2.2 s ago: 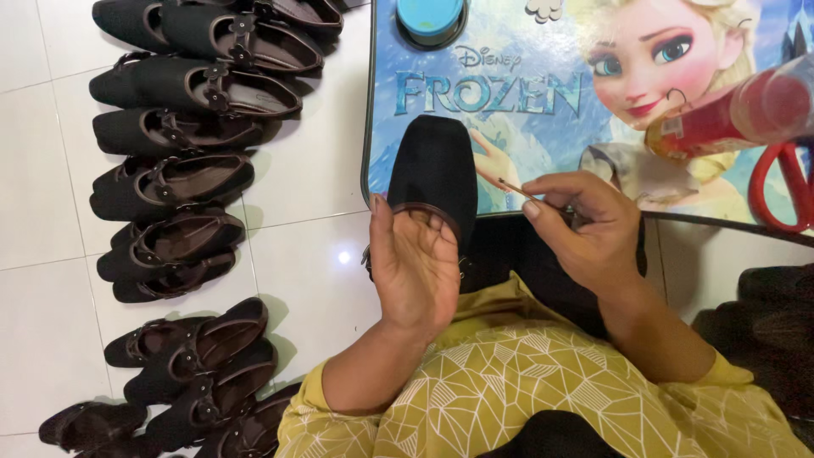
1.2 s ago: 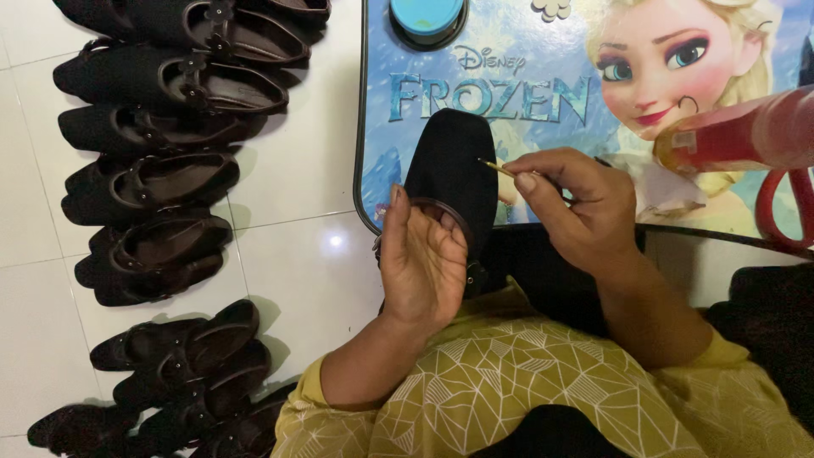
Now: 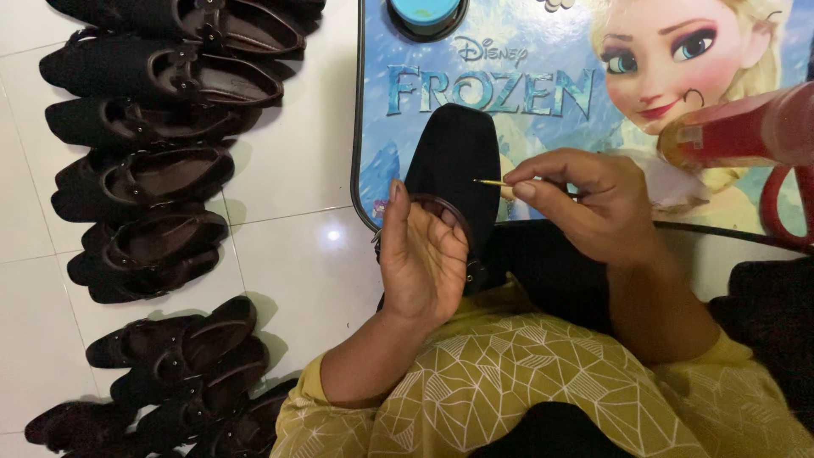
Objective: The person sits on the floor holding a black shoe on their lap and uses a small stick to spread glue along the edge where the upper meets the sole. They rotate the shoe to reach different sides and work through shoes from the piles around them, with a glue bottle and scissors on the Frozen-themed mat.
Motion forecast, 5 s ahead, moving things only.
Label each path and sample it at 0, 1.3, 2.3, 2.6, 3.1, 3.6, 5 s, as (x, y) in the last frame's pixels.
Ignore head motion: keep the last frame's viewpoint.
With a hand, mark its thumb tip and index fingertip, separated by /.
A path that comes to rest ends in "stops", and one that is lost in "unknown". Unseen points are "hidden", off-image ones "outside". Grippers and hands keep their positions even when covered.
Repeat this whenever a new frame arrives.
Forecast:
black suede shoe with flower strap: (454, 178) (437, 200) (433, 199) (433, 199) (432, 200) (425, 203) (411, 213)
thin glue applicator stick: (521, 188) (514, 172) (501, 174) (494, 180) (495, 171) (478, 178) (562, 136)
stained white cloth rag: (669, 186) (669, 186) (669, 186) (669, 186) (669, 186) (669, 186) (610, 185)
left hand: (396, 191)/(434, 176) (358, 186)/(426, 164) (350, 177)/(419, 162) (348, 175)/(412, 172) (344, 180)/(413, 165) (340, 182)/(406, 166) (392, 215)/(396, 173)
right hand: (523, 191)/(516, 180) (506, 175)/(512, 163) (507, 171)/(492, 163) (489, 188)/(490, 170) (497, 168)/(491, 157) (485, 183)/(476, 172) (611, 189)/(623, 168)

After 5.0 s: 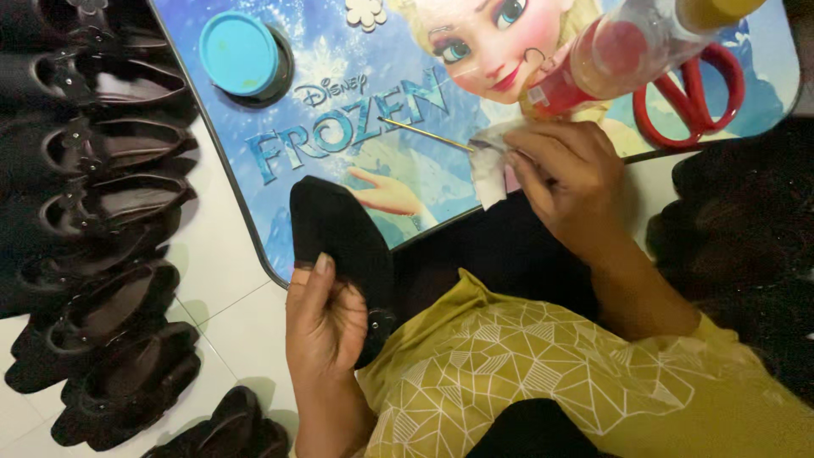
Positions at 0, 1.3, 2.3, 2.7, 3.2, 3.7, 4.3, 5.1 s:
black suede shoe with flower strap: (346, 252) (392, 210) (420, 231) (424, 229) (427, 224) (431, 212) (435, 201) (432, 208)
stained white cloth rag: (499, 159) (687, 79) (552, 173) (508, 203) (438, 207) (422, 198) (435, 181) (466, 163)
plastic bottle with red label and yellow cap: (619, 53) (585, 61) (529, 39) (556, 24) stops
left hand: (326, 262)/(318, 220) (381, 217)/(384, 206) (420, 253)/(406, 182) (414, 236)/(422, 205) (415, 223)/(418, 175) (418, 206)/(427, 175) (426, 202)/(423, 166) (419, 204)/(420, 170)
right hand: (512, 156)/(511, 135) (611, 56)/(689, 7) (581, 39)/outside (508, 204)/(507, 180) (449, 200)/(448, 188) (441, 192)/(437, 182) (450, 176)/(446, 169) (476, 158)/(483, 147)

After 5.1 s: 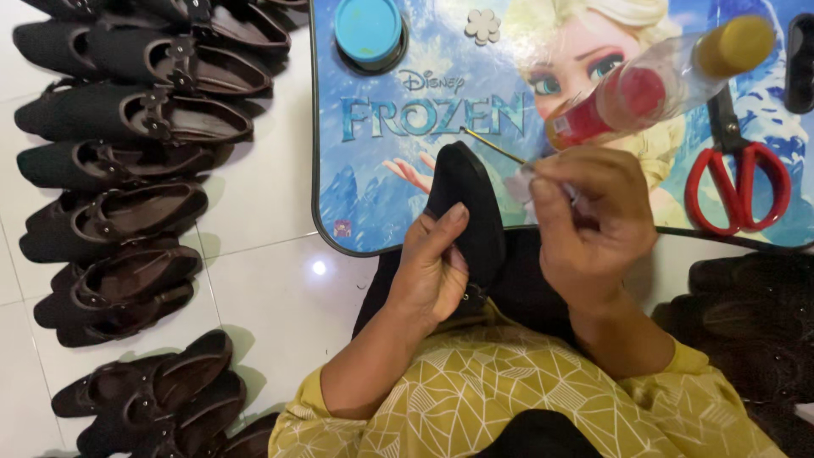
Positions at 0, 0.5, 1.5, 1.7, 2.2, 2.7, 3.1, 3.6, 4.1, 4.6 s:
black suede shoe with flower strap: (471, 219) (472, 212) (467, 209) (467, 213) (462, 223) (446, 266) stops
thin glue applicator stick: (501, 150) (501, 150) (501, 150) (501, 150) (501, 150) (484, 196) (471, 230) stops
stained white cloth rag: (528, 181) (519, 144) (510, 187) (460, 171) (502, 191) (515, 187) (527, 183) stops
left hand: (461, 210)/(470, 183) (458, 196)/(464, 191) (444, 189)/(452, 182) (440, 191)/(447, 184) (433, 208)/(441, 199) (418, 248)/(436, 239) (418, 246)/(433, 237) (420, 244)/(438, 222) (422, 247)/(438, 221) (424, 249)/(439, 248)
right hand: (536, 180)/(547, 172) (522, 148)/(529, 136) (516, 189)/(513, 182) (474, 179)/(470, 166) (503, 159)/(506, 143) (493, 134)/(494, 131) (469, 228)/(457, 215) (481, 237)/(469, 230) (486, 235)/(466, 222) (475, 237)/(470, 222)

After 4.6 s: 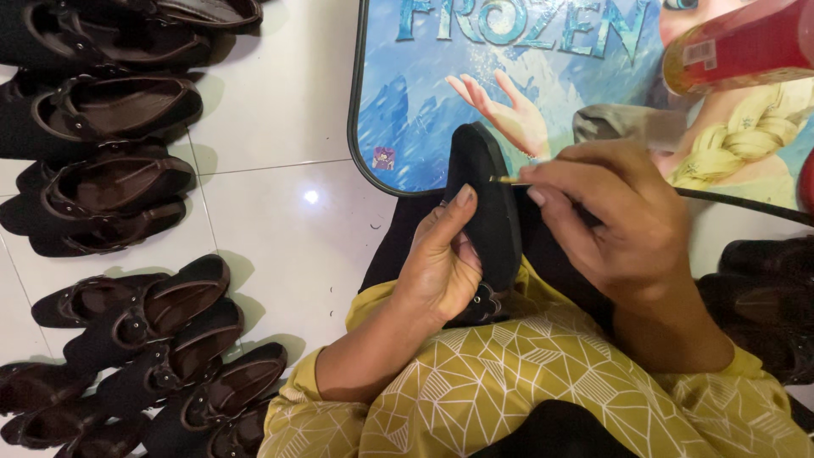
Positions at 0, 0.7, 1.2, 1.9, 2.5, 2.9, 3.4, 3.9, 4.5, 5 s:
left hand: (462, 196)/(479, 197) (465, 193)/(478, 192) (465, 190)/(489, 179) (463, 194)/(479, 195) (459, 195)/(476, 194) (458, 195)/(476, 192) (456, 195)/(472, 195) (456, 195)/(476, 195) (451, 197)/(471, 195) (448, 199)/(467, 195)
right hand: (539, 191)/(540, 173) (550, 187)/(535, 166) (542, 194)/(534, 179) (539, 196)/(537, 180) (529, 190)/(532, 178) (538, 184)/(542, 174) (524, 189)/(529, 175) (528, 184)/(532, 163) (523, 188)/(519, 173) (514, 198)/(522, 181)

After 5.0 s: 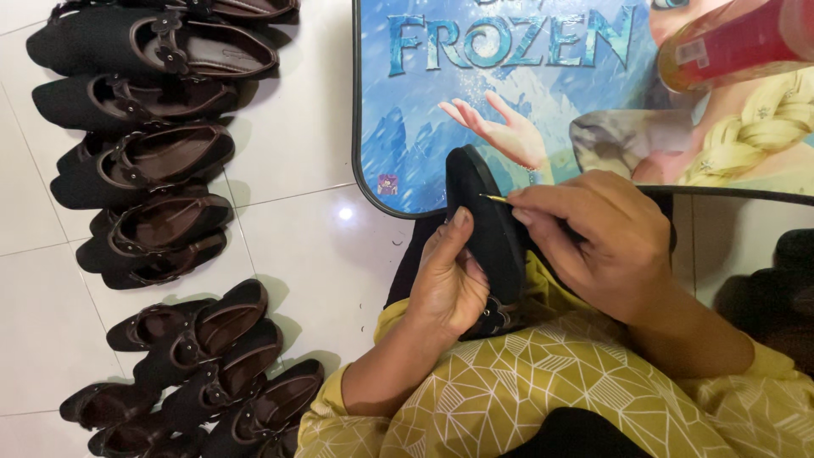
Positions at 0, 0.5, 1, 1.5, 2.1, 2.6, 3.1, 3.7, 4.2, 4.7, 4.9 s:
thin glue applicator stick: (516, 202) (522, 190) (527, 189) (514, 204) (514, 203) (526, 196) (523, 204) (562, 190) (559, 192) (543, 201) (547, 208)
left hand: (460, 213)/(480, 207) (459, 213)/(473, 212) (455, 216)/(474, 211) (453, 214)/(474, 208) (454, 215)/(476, 211) (454, 216)/(476, 214) (453, 218)/(476, 211) (454, 211)/(469, 203) (427, 209)/(469, 171) (429, 218)/(469, 175) (426, 216)/(468, 210)
right hand: (521, 209)/(524, 193) (527, 196)/(530, 179) (534, 190)/(535, 179) (522, 210)/(517, 198) (516, 216)/(518, 198) (522, 204)/(525, 186) (527, 206)/(525, 191) (567, 189)/(563, 176) (563, 198)/(564, 183) (548, 207)/(544, 193) (553, 209)/(544, 197)

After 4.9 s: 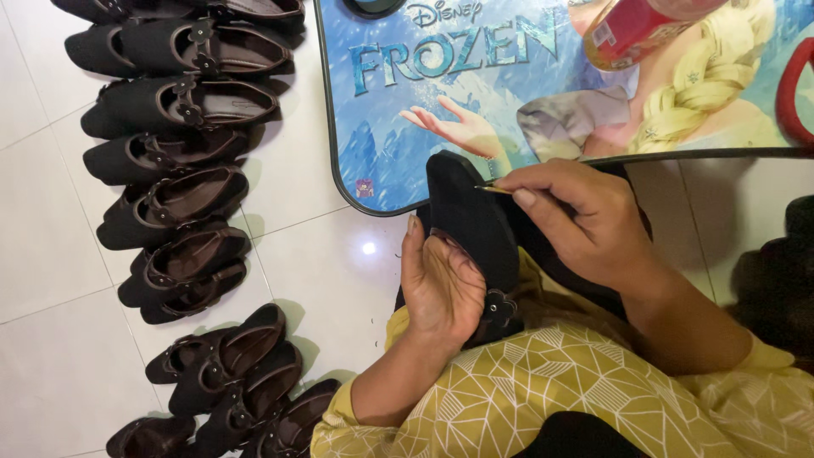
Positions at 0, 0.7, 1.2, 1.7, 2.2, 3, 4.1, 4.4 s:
black suede shoe with flower strap: (477, 232) (469, 237) (466, 234) (462, 237) (461, 235) (531, 221) (512, 225) (519, 220)
thin glue applicator stick: (514, 192) (506, 193) (508, 184) (527, 223) (512, 230) (626, 148) (624, 176) (593, 215)
left hand: (413, 220)/(452, 210) (401, 216)/(449, 205) (395, 214)/(436, 172) (393, 218)/(445, 200) (396, 215)/(450, 204) (478, 238)/(529, 222) (502, 274)/(533, 223) (497, 265)/(537, 228)
right hand: (520, 192)/(508, 182) (510, 192)/(498, 180) (516, 190)/(510, 174) (533, 226)/(527, 211) (519, 235)/(510, 222) (666, 151)/(600, 141) (629, 191)/(626, 165) (585, 214)/(594, 203)

